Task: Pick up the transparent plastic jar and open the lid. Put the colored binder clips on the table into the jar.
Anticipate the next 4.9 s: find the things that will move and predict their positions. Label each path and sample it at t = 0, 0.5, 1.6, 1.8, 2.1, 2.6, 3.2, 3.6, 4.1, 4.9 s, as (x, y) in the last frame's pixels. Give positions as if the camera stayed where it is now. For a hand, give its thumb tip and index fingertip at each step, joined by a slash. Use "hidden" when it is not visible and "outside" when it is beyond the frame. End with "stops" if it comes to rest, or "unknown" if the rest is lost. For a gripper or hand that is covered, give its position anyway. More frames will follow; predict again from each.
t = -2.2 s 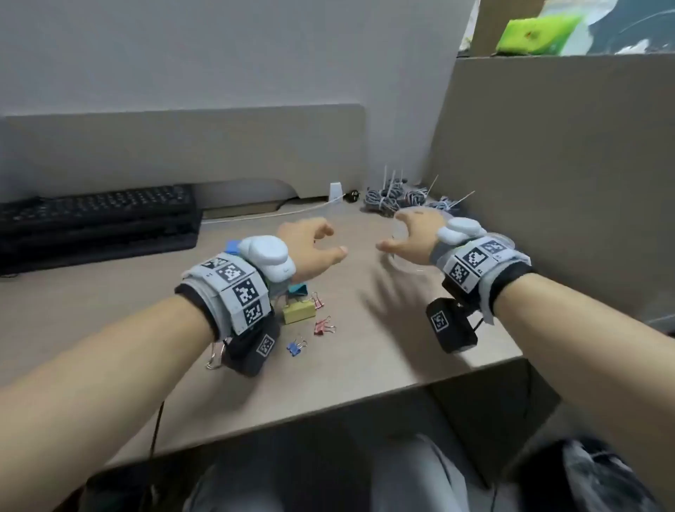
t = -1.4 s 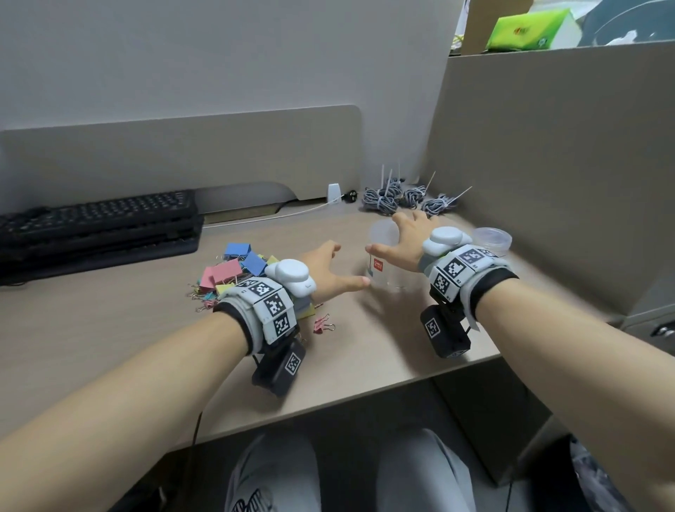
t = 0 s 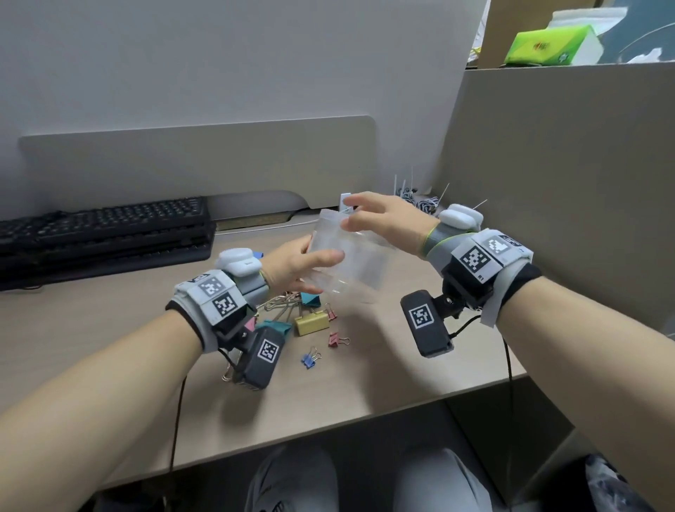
transparent plastic jar: (348, 259) (285, 247) (207, 256) (201, 262) (199, 264) (191, 267) (194, 269) (200, 272) (195, 277) (184, 303)
translucent round jar lid: (364, 228) (377, 258) hidden hidden hidden hidden hidden hidden hidden hidden
large yellow binder clip: hidden hidden (283, 274) (283, 274) (287, 279) (293, 287) (242, 239) (202, 241) (182, 287) (125, 324)
large teal binder clip: (310, 300) (310, 300) (290, 246) (273, 241) hidden hidden hidden hidden (154, 237) (97, 339)
left hand: (346, 256)/(346, 247) (294, 250)/(268, 240) (211, 271)/(190, 249) (207, 278)/(184, 251) (206, 282)/(181, 253) (201, 285)/(173, 256) (206, 293)/(167, 253) (209, 301)/(173, 246) (205, 308)/(174, 249) (185, 335)/(164, 275)
right hand: (342, 223)/(340, 202) (354, 272)/(379, 250) (294, 266)/(300, 261) (278, 258)/(288, 250) (253, 278)/(270, 259) (290, 276)/(288, 259) (257, 221)/(255, 206) (228, 223)/(219, 210) (199, 250)/(195, 231) (224, 262)/(223, 266)

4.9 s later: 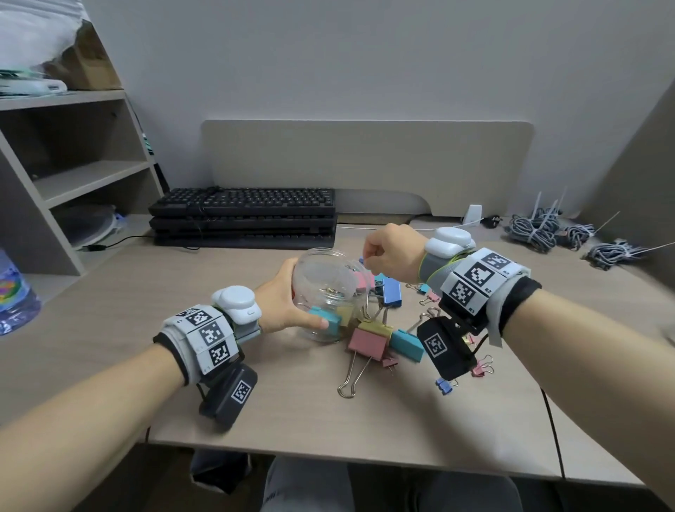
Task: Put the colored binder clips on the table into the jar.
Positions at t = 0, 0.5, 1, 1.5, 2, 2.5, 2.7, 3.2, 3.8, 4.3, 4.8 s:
transparent plastic jar: (328, 293) (322, 298) (325, 293) (328, 293) (321, 298) (311, 292) (305, 289) (314, 295) (329, 297) stops
large blue binder clip: (391, 292) (390, 293) (403, 244) (343, 271) (333, 304) stops
large pink binder clip: (363, 280) (363, 280) (363, 280) (363, 280) (363, 280) (363, 280) (353, 274) (350, 273) (365, 297) (378, 318) (396, 280)
large yellow binder clip: (376, 328) (376, 328) (376, 328) (376, 328) (376, 328) (376, 328) (376, 328) (376, 328) (374, 326) (379, 303) (384, 280)
large pink binder clip: (368, 343) (368, 343) (368, 343) (368, 343) (368, 343) (368, 343) (368, 343) (368, 343) (368, 343) (367, 357) (339, 249)
left hand: (330, 326)/(310, 262) (324, 327)/(295, 251) (325, 323)/(303, 256) (327, 329)/(312, 257) (321, 325)/(308, 259) (310, 319)/(294, 257) (303, 317)/(287, 255) (312, 319)/(296, 257) (361, 327)/(343, 312) (364, 375)/(365, 339) (354, 269)/(348, 248)
right hand: (371, 261)/(369, 265) (397, 305)/(391, 281) (390, 252)/(412, 255) (339, 282)/(341, 264) (337, 280)/(322, 284) (382, 268)/(367, 257) (358, 289)/(349, 267) (368, 281)/(369, 262) (387, 320)/(382, 310) (380, 328)/(380, 322) (392, 304)/(394, 282)

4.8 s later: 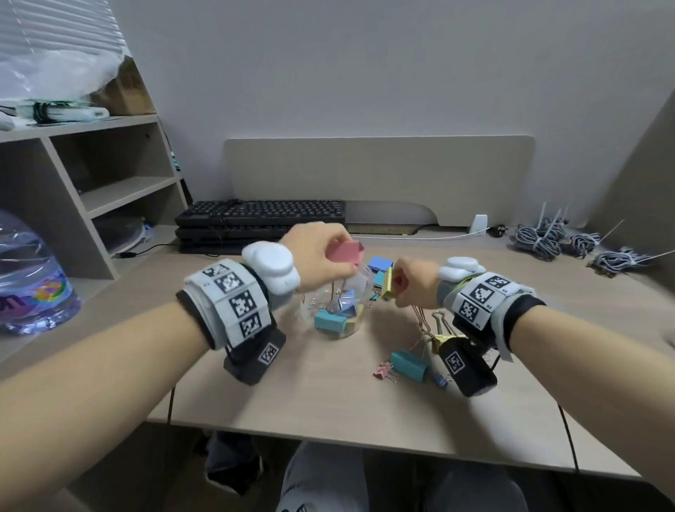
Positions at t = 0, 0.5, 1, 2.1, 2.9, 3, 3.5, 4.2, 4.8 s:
large pink binder clip: (398, 282) (391, 235) (373, 244) hidden hidden hidden hidden hidden hidden
large yellow binder clip: (388, 283) (374, 235) (358, 244) (322, 304) stops
large pink binder clip: (345, 252) (338, 256) (326, 281) (337, 282) stops
large teal binder clip: (409, 366) (409, 366) (409, 366) (409, 366) (409, 366) (409, 366) (414, 371) (426, 364) (436, 354)
large yellow binder clip: (442, 342) (442, 342) (442, 342) (442, 342) (450, 345) (451, 345) (455, 347) hidden hidden
left hand: (358, 269)/(353, 251) (351, 256)/(329, 259) (343, 275)/(319, 278) (303, 267)/(309, 262) (308, 260)/(306, 253) (314, 249)/(310, 239) (421, 356)/(400, 338) (425, 360)/(411, 344) (441, 365)/(428, 354)
right hand: (395, 304)/(398, 285) (374, 256)/(384, 234) (357, 264)/(368, 242) (309, 257)/(333, 252) (357, 276)/(362, 271) (371, 277)/(375, 270) (433, 331)/(459, 326) (431, 316)/(446, 311) (430, 290)/(441, 287)

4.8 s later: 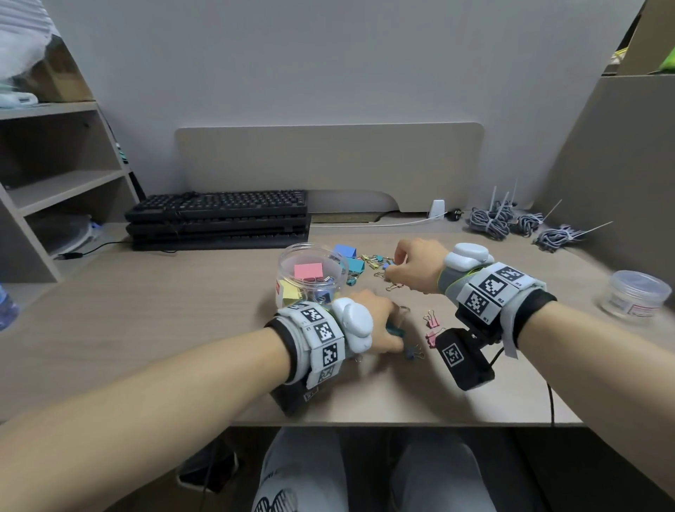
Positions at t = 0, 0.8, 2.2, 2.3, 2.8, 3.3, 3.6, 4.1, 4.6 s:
large teal binder clip: (394, 331) hidden (299, 285) stops
teal binder clip: (354, 266) hidden hidden hidden (371, 262) (354, 216) (335, 264) stops
left hand: (401, 342)/(388, 333) (313, 268)/(302, 274) (308, 296)/(284, 237) (308, 297)/(284, 237) (309, 300)/(279, 239) (312, 299)/(282, 243) (317, 302)/(292, 242) (312, 297)/(294, 244) (316, 298)/(297, 248)
right hand: (388, 271)/(399, 268) (331, 246)/(346, 247) (346, 265)/(338, 263) (348, 267)/(344, 263) (368, 258)/(366, 253) (350, 200)/(353, 198) (315, 238)/(313, 231) (348, 251)/(340, 237) (355, 250)/(357, 243)

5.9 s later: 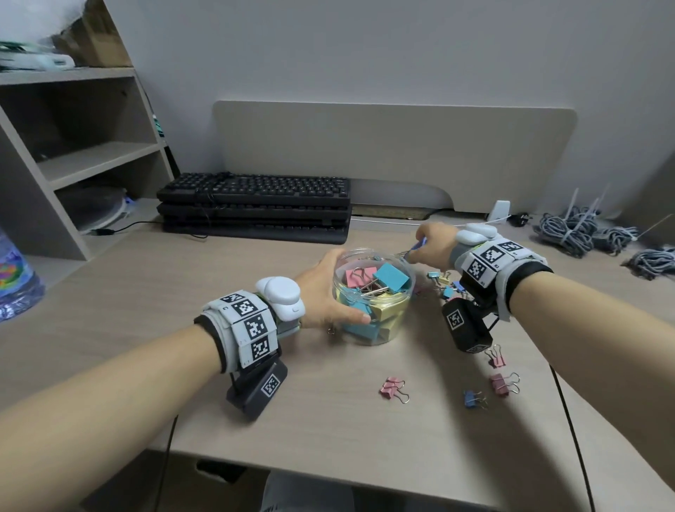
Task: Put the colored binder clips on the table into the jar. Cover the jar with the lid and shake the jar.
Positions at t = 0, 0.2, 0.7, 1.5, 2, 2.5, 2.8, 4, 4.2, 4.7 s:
transparent plastic jar: (372, 297) (373, 299) (378, 306) (396, 306) (460, 312) (435, 316) (434, 315) (425, 314) stops
blue binder clip: (419, 245) (424, 222) (357, 303) (465, 320) stops
pink binder clip: hidden hidden hidden hidden (356, 273) (358, 271) (370, 275) (432, 292) (421, 284) (411, 290)
left hand: (370, 321)/(352, 254) (373, 321)/(350, 256) (388, 330)/(358, 261) (396, 327)/(372, 251) (310, 274)/(329, 256) (356, 277)/(360, 253) (356, 275)/(368, 267) (436, 300)/(404, 293) (430, 299)/(400, 287) (430, 299)/(412, 297)
right hand: (404, 258)/(420, 250) (399, 222)/(430, 228) (367, 264)/(375, 277) (436, 273)/(423, 271) (504, 278)/(496, 283) (480, 283)/(468, 282) (472, 281)/(463, 291) (515, 283)/(517, 294) (554, 289)/(559, 303) (519, 329)/(548, 304)

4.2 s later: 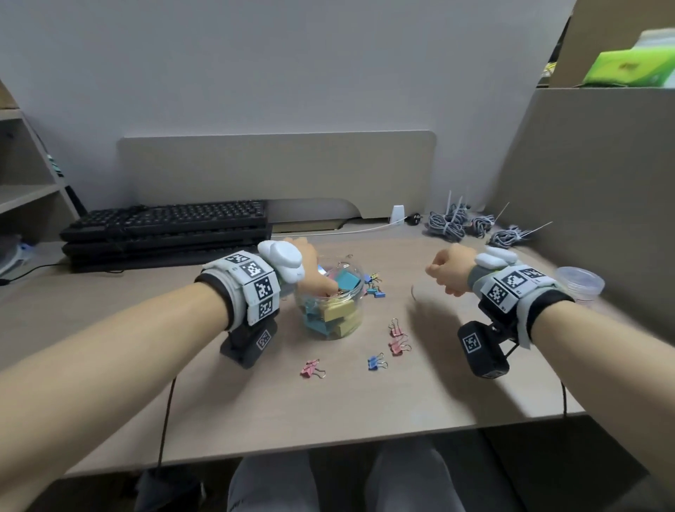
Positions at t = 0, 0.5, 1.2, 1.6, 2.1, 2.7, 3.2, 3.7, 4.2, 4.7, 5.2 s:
transparent plastic jar: (332, 302) (332, 302) (328, 299) (323, 303) (334, 280) (313, 260) (304, 259) (316, 262) (421, 247) (450, 270) (450, 270)
translucent round jar lid: (437, 299) (437, 296) (337, 248) (315, 273) (331, 249) (319, 226) (324, 240) (331, 239) (419, 219) (453, 249) (453, 249)
pink binder clip: (323, 277) (318, 283) (312, 292) hidden hidden hidden hidden hidden hidden hidden hidden
left hand: (333, 288)/(306, 282) (334, 289)/(323, 291) (327, 319)/(308, 277) (319, 326)/(323, 297) (309, 278)/(301, 271) (277, 230)/(327, 253) (280, 228)/(316, 257) (297, 231)/(326, 261) (368, 252)/(358, 265) (416, 249)/(404, 260) (460, 269)/(443, 275)
right hand: (428, 267)/(435, 277) (409, 303)/(434, 281) (316, 268)/(337, 243) (302, 301)/(315, 264) (318, 274)/(330, 230) (298, 246)/(313, 205) (300, 221)/(328, 213) (306, 242)/(332, 211) (403, 233)/(424, 210) (465, 234)/(483, 242) (521, 288)/(540, 274)

